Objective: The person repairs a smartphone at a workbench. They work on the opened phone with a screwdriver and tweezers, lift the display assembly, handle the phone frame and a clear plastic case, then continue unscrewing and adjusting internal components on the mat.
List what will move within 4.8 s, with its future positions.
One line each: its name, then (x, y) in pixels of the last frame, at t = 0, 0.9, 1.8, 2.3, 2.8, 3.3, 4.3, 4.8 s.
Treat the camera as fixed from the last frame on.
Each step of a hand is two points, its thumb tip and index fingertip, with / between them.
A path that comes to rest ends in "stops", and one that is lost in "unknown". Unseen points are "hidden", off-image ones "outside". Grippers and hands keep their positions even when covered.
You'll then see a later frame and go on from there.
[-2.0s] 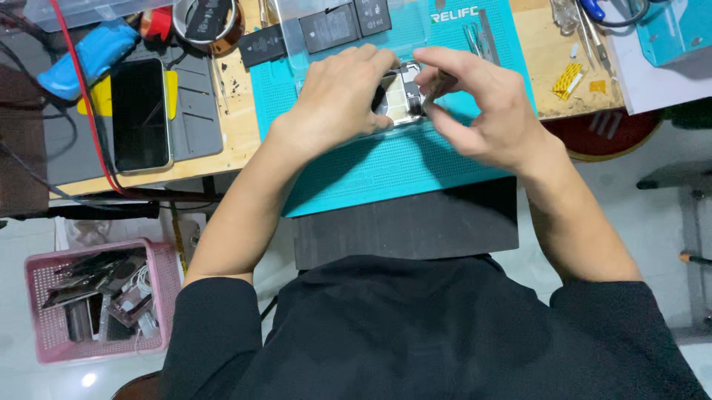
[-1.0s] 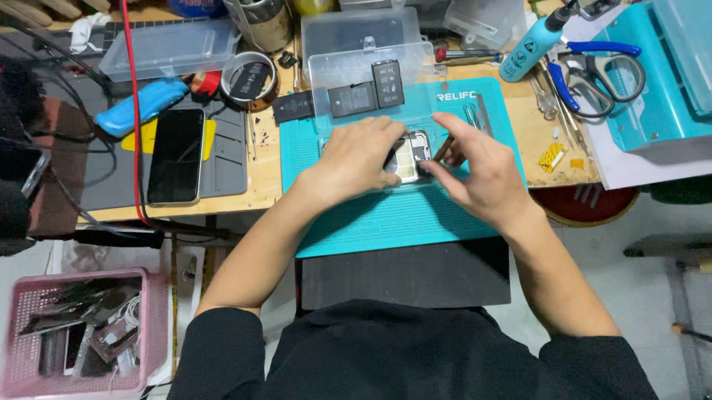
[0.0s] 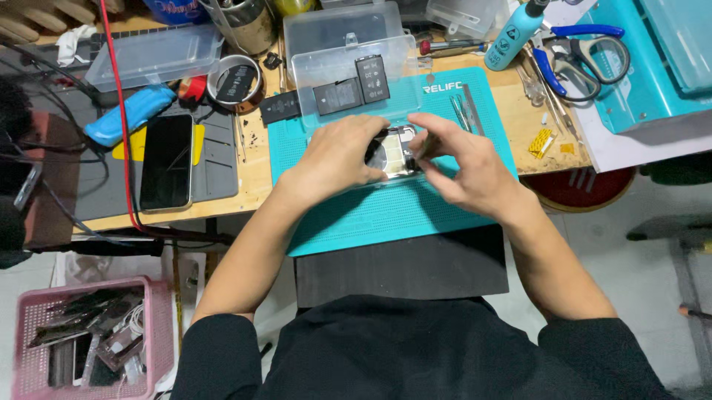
gold precision screwdriver: (423, 148) (423, 146) (422, 143) (450, 96) (439, 91) (435, 143) (451, 147) (449, 147)
left hand: (384, 179)/(384, 126) (383, 179)/(383, 128) (380, 178)/(379, 128) (377, 179)/(376, 129) (375, 180)/(374, 129) (379, 180)/(379, 131) (447, 132)/(444, 116) (398, 131)/(395, 114)
right hand: (417, 165)/(413, 114) (417, 163)/(415, 113) (412, 163)/(410, 109) (437, 106)/(436, 96) (425, 98)/(427, 92) (429, 149)/(435, 110) (507, 99)/(514, 91) unknown

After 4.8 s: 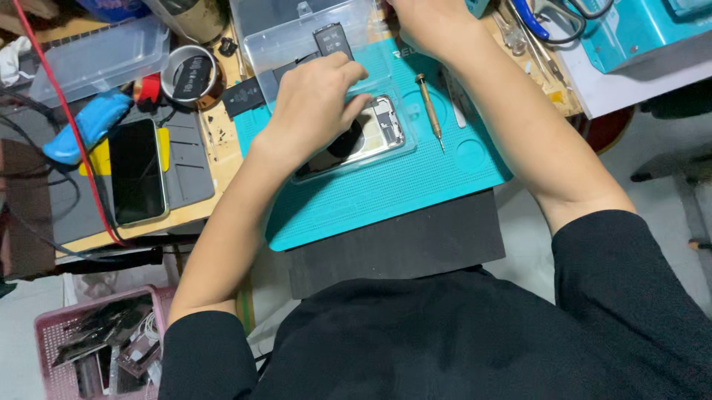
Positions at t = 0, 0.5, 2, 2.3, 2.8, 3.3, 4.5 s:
black screwdriver with red cap: (414, 9) (417, 26) (416, 86) (416, 93) (416, 94) (407, 101) (399, 94)
left hand: (366, 97)/(359, 79) (393, 93)/(384, 34) (356, 155)/(352, 102) (357, 154)/(353, 101) (355, 153)/(352, 101) (355, 153)/(348, 110) (353, 158)/(345, 118)

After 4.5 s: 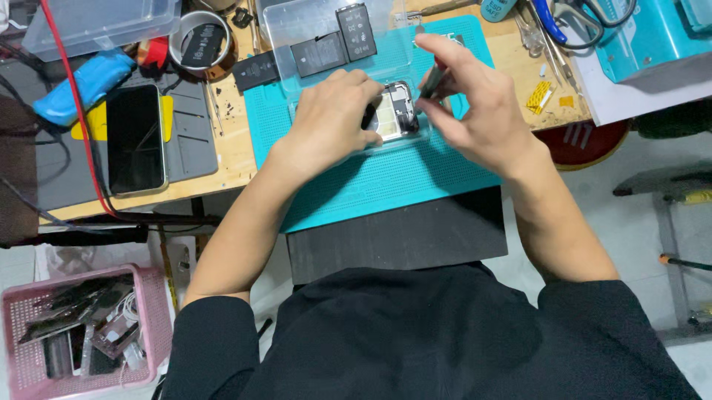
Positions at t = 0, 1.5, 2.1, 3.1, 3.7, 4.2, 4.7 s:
black screwdriver with red cap: (432, 81) (425, 84) (429, 80) (438, 32) (447, 53) (440, 81) (438, 77)
right hand: (417, 104)/(419, 43) (418, 105)/(424, 48) (415, 102)/(429, 38) (426, 52)/(434, 30) (432, 75)/(440, 57) (423, 101)/(437, 77) (420, 101)/(437, 57)

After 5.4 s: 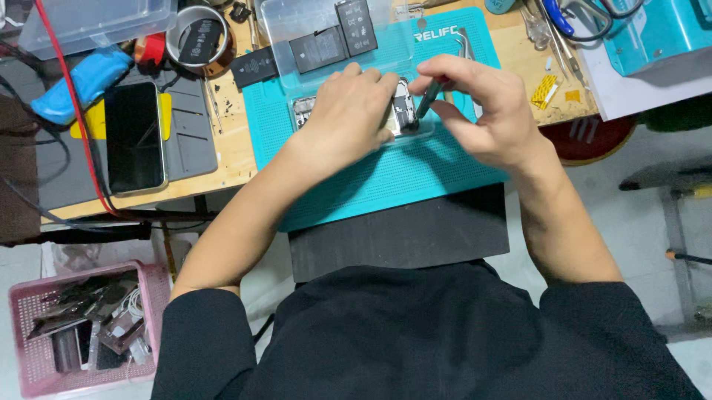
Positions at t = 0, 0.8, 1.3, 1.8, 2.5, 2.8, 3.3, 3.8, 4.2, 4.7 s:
black screwdriver with red cap: (428, 98) (434, 90) (439, 81) (437, 82) (437, 76) (434, 80) (430, 80) (428, 77) (454, 51) (430, 44)
left hand: (389, 137)/(387, 93) (391, 141)/(383, 96) (390, 142)/(380, 99) (388, 140)/(379, 95) (387, 138)/(377, 93) (387, 137)/(380, 89) (382, 138)/(375, 91) (383, 139)/(376, 93) (382, 138)/(375, 95) (379, 133)/(371, 88)
right hand: (431, 106)/(427, 68) (428, 110)/(431, 51) (422, 109)/(437, 47) (422, 104)/(438, 43) (423, 100)/(443, 39) (423, 108)/(442, 38) (420, 104)/(436, 41) (417, 104)/(434, 33) (438, 76)/(449, 33) (420, 64)/(432, 35)

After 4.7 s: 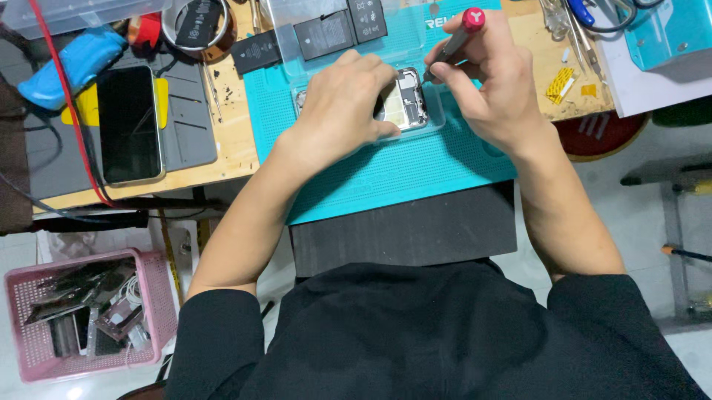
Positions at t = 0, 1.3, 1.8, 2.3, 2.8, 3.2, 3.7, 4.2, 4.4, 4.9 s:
black screwdriver with red cap: (454, 43) (444, 49) (441, 50) (435, 60) (433, 60) (437, 53) (443, 44) stops
right hand: (442, 64)/(456, 34) (431, 73)/(440, 25) (430, 68)/(436, 17) (438, 73)/(435, 12) (440, 72)/(436, 17) (438, 64)/(436, 7) (433, 63)/(446, 4) (428, 62)/outside (422, 66)/outside (425, 68)/outside

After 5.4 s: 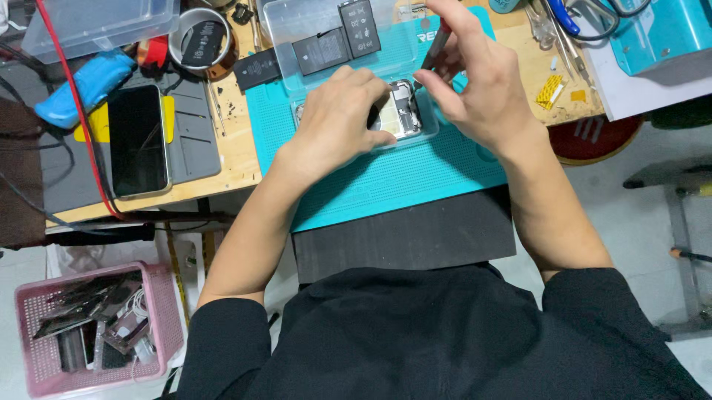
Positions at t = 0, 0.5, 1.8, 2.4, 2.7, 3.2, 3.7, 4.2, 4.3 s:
black screwdriver with red cap: (435, 48) (435, 46) (471, 41) (471, 52) (466, 52) (466, 54) hidden hidden hidden
small thin black phone bracket: hidden hidden hidden hidden hidden (411, 78) (401, 66) (397, 70) (397, 70)
left hand: (391, 143)/(386, 94) (388, 141)/(382, 96) (393, 130)/(385, 89) (412, 85)/(408, 82) (411, 81)/(412, 75) (403, 67)/(396, 61) (377, 53)/(368, 49) (369, 70)/(358, 67) (368, 70)/(358, 67)
right hand: (420, 77)/(436, 11) (420, 72)/(437, 10) (475, 25)/(473, 27) (468, 62)/(484, 49) (459, 63)/(479, 50) (465, 52)/(474, 53) (445, 66)/(453, 57) (432, 90)/(433, 77) (422, 94)/(423, 82)

